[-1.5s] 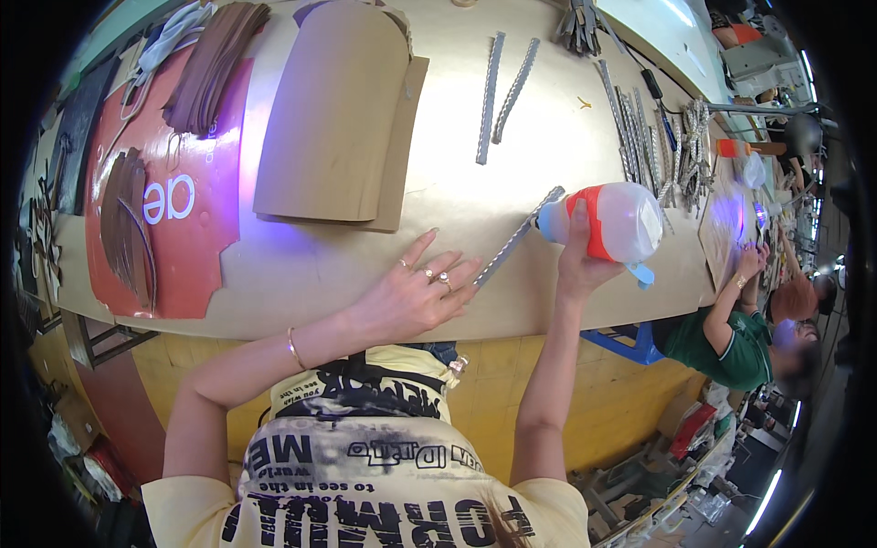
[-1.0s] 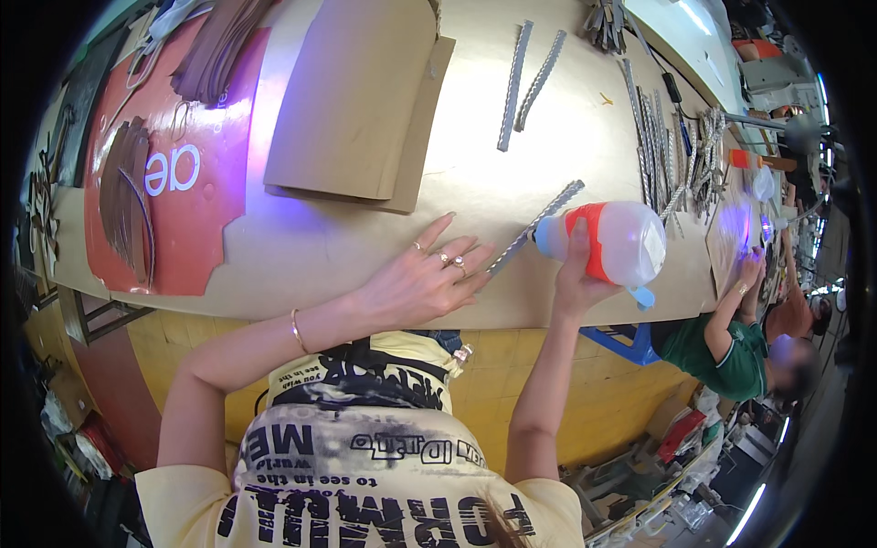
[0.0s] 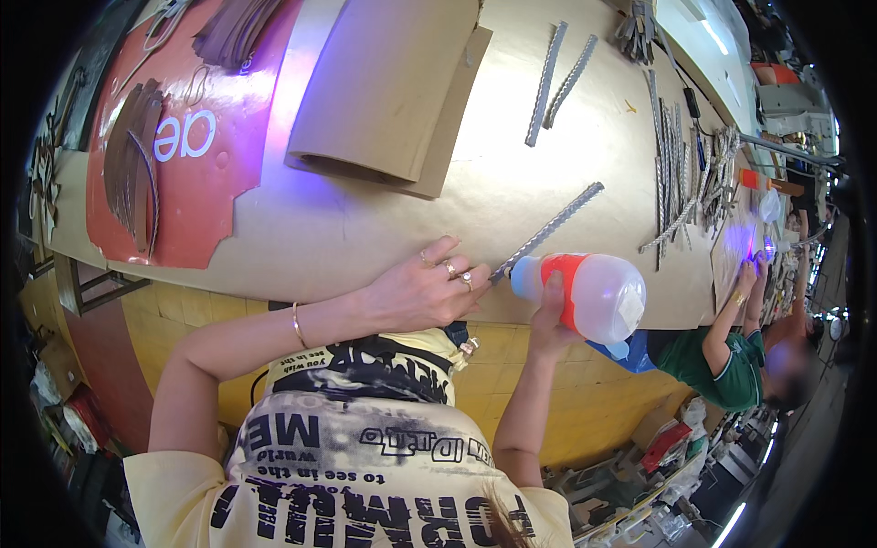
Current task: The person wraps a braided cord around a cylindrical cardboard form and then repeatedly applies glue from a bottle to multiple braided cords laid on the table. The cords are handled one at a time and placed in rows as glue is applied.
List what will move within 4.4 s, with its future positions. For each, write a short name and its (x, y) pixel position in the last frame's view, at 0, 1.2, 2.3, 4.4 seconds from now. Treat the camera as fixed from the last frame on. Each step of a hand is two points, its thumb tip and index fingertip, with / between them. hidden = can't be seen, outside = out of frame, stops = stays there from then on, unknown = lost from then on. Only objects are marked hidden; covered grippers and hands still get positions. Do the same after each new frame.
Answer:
glue bottle with red label and blue top: (582, 293) (588, 280) (617, 301) (660, 263)
grey braided cord: (545, 230) (550, 227) (583, 144) (582, 94)
left hand: (470, 304)/(484, 278) (487, 284)/(473, 270) (546, 153)/(577, 114) (540, 226)/(564, 195)
right hand: (544, 272)/(580, 260) (542, 257)/(574, 247) (632, 316)/(629, 273) (658, 245)/(670, 244)

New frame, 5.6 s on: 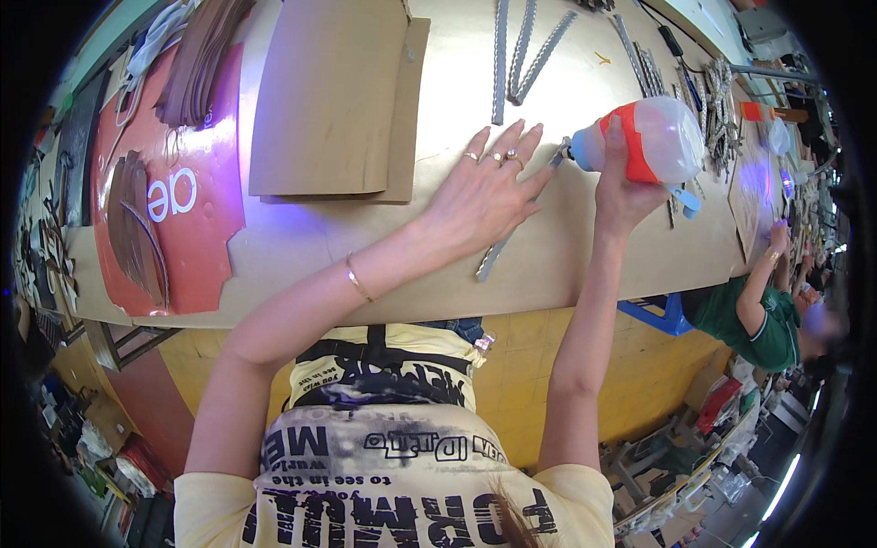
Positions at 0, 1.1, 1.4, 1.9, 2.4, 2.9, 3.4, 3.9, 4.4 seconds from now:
glue bottle with red label and blue top: (640, 142) (609, 203) (599, 222) (579, 256) (569, 276) (590, 277) (566, 295) (637, 273) (624, 275)
grey braided cord: (522, 212) (523, 201) (524, 205) (525, 204) (529, 209) (524, 215) (528, 215) (541, 204) (567, 112)
left hand: (531, 206)/(547, 169) (490, 279)/(504, 247) (470, 308)/(475, 278) (468, 308)/(480, 276) (466, 306)/(468, 278) (465, 305)/(469, 276) (463, 307)/(463, 279) (523, 245)/(536, 196) (551, 112)/(571, 77)
right hand: (609, 122)/(645, 116) (568, 185)/(609, 172) (553, 205)/(598, 189) (523, 245)/(562, 221) (531, 261)/(566, 239) (550, 257)/(580, 239) (523, 283)/(562, 254) (657, 284)/(637, 230) (645, 286)/(627, 230)

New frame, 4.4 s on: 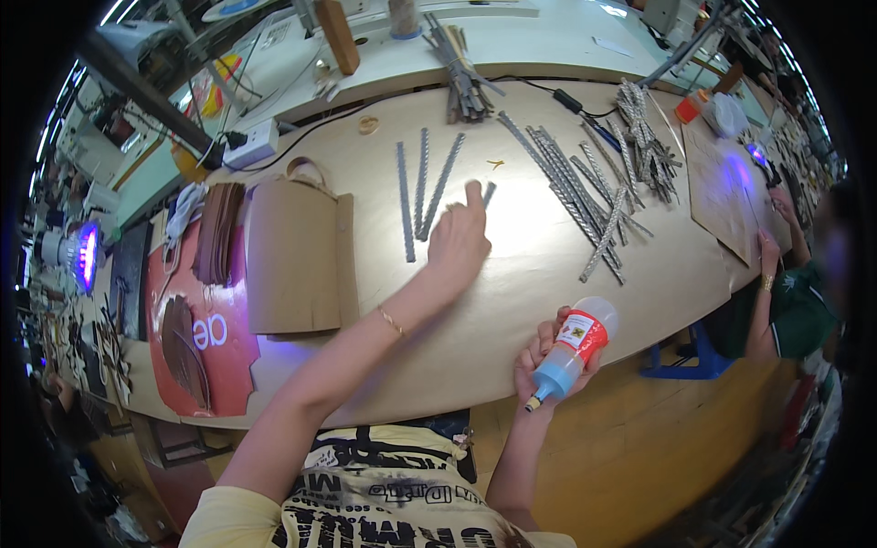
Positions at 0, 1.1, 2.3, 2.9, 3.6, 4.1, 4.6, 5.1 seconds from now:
glue bottle with red label and blue top: (575, 348) (573, 353) (584, 268) (557, 250) (560, 259) (548, 283) (542, 313) (536, 340)
grey braided cord: (474, 226) (467, 197) stops
grey braided cord: (528, 148) (561, 216) (470, 336) (469, 338) (464, 335) stops
left hand: (467, 231)/(472, 194) (536, 262)/(555, 253) (494, 324)/(502, 287) (496, 325)/(502, 291) (459, 395)/(465, 360) (459, 395)/(466, 359) unknown
right hand: (603, 350)/(566, 306) (601, 357)/(567, 307) (554, 252)/(584, 243) (528, 239)/(565, 222) (530, 249)/(560, 236) (512, 276)/(547, 256) (505, 307)/(544, 283) (503, 329)/(542, 309)

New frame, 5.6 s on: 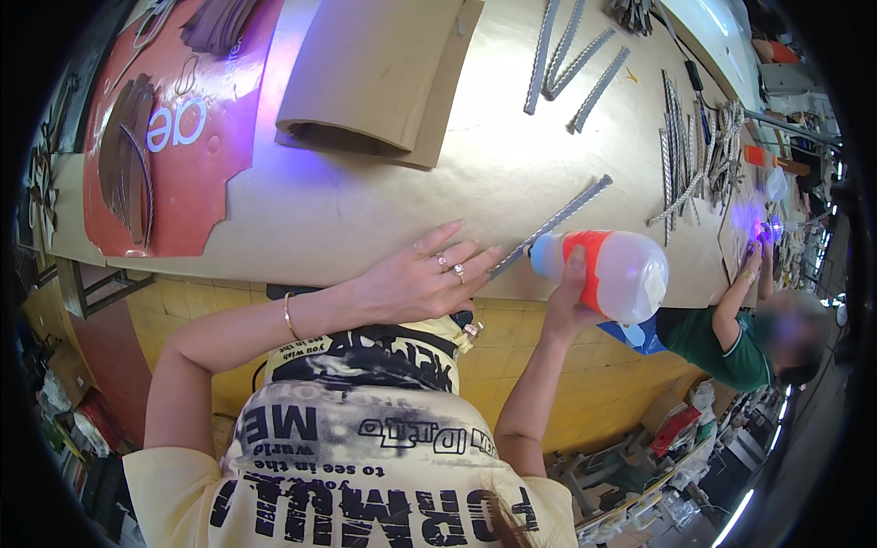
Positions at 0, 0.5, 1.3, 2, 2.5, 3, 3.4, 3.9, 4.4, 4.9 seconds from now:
glue bottle with red label and blue top: (603, 271) (577, 294) (604, 292) (615, 287) (608, 285) (607, 286) (607, 286) (626, 290) (670, 257) (665, 196)
grey braided cord: (551, 225) (553, 224) (560, 219) (574, 190) (633, 91) (622, 97) stops
grey braided cord: (678, 200) (678, 200) (678, 200) (678, 200) (678, 200) (678, 205) (702, 238) (561, 199) (544, 197) (548, 193)
left hand: (466, 305)/(483, 272) (465, 303)/(484, 273) (497, 308)/(494, 262) (538, 203)/(573, 170) (608, 94)/(631, 71) (651, 194)/(658, 201) (664, 201)/(703, 154) (527, 215)/(559, 189) (549, 187)/(580, 177) (553, 190)/(580, 178)
right hand: (566, 248)/(603, 241) (528, 275)/(570, 259) (590, 272)/(611, 264) (636, 297)/(627, 256) (627, 298)/(622, 252) (624, 301)/(620, 253) (627, 303)/(622, 254) (645, 306)/(642, 256) (678, 238)/(685, 242) (649, 169)/(673, 179)

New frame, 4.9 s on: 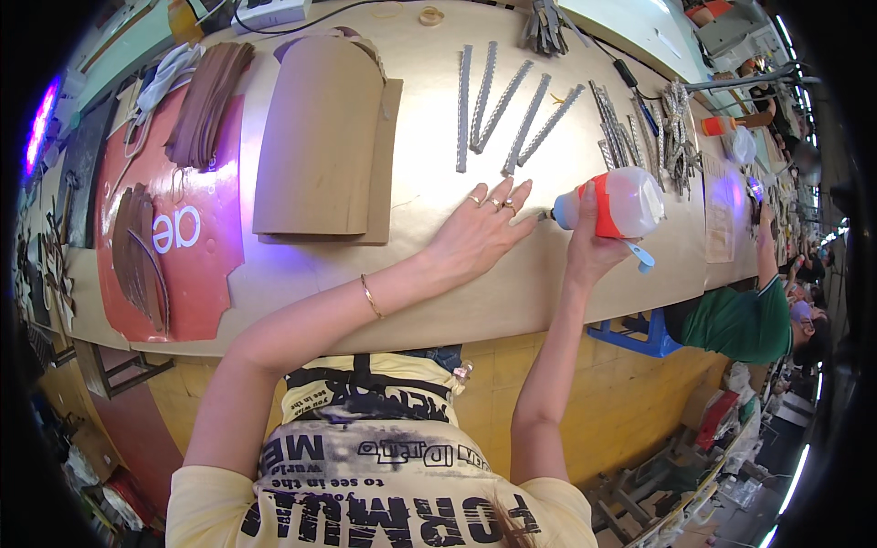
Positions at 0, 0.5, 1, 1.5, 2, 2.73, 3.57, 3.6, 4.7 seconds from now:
glue bottle with red label and blue top: (611, 205) (602, 209) (585, 222) (558, 241) (528, 259) (548, 287) (519, 286) (516, 285) (613, 300)
grey braided cord: (496, 237) (487, 247) (467, 258) (461, 263) (455, 268) (477, 252) (489, 252) (489, 252) (480, 235)
left hand: (507, 231)/(530, 213) (475, 265)/(483, 244) (428, 298)/(437, 276) (407, 316)/(410, 293) (410, 316)/(414, 288) (416, 315)/(405, 290) (424, 301)/(420, 284) (424, 302)/(420, 285) (455, 249)/(472, 205)
right hand: (587, 186)/(617, 186) (579, 192)/(610, 190) (550, 206)/(588, 198) (518, 225)/(555, 211) (482, 250)/(537, 225) (532, 274)/(561, 257) (480, 270)/(524, 251) (480, 272)/(522, 252) (637, 309)/(623, 275)

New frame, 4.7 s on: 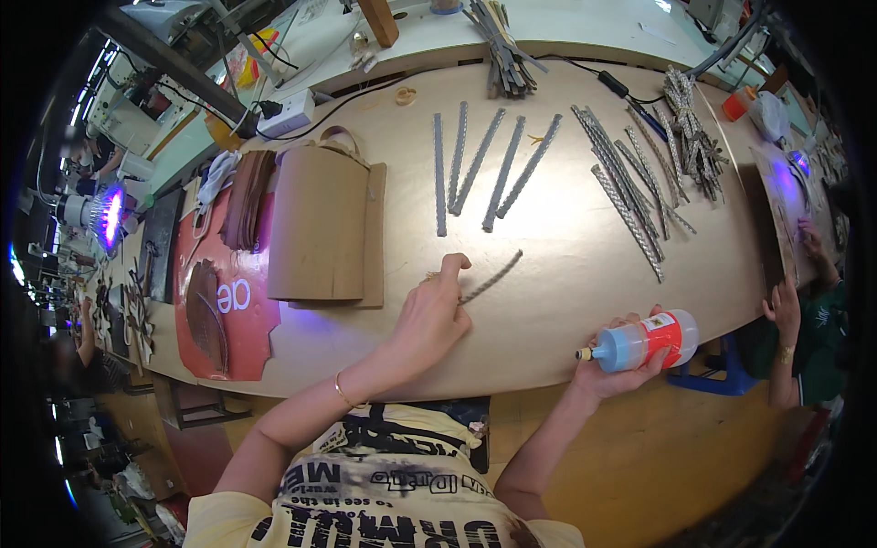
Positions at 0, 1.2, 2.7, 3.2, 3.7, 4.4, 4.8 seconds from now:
glue bottle with red label and blue top: (644, 342) (642, 343) (595, 248) (589, 263) (569, 282) (531, 321) (517, 342)
grey braided cord: (477, 292) (397, 174) stops
grey braided cord: (628, 222) (623, 228) (484, 327) (480, 328) (469, 323) stops
left hand: (452, 308)/(461, 264) (621, 235)/(629, 231) (502, 313)/(516, 287) (495, 317)/(510, 293) (417, 383)/(435, 359) (419, 385)/(440, 360) (419, 393)/(433, 373)
right hand: (669, 349)/(656, 311) (666, 355)/(653, 306) (563, 232)/(604, 222) (556, 249)/(587, 237) (532, 271)/(570, 254) (493, 312)/(533, 287) (478, 336)/(512, 310)

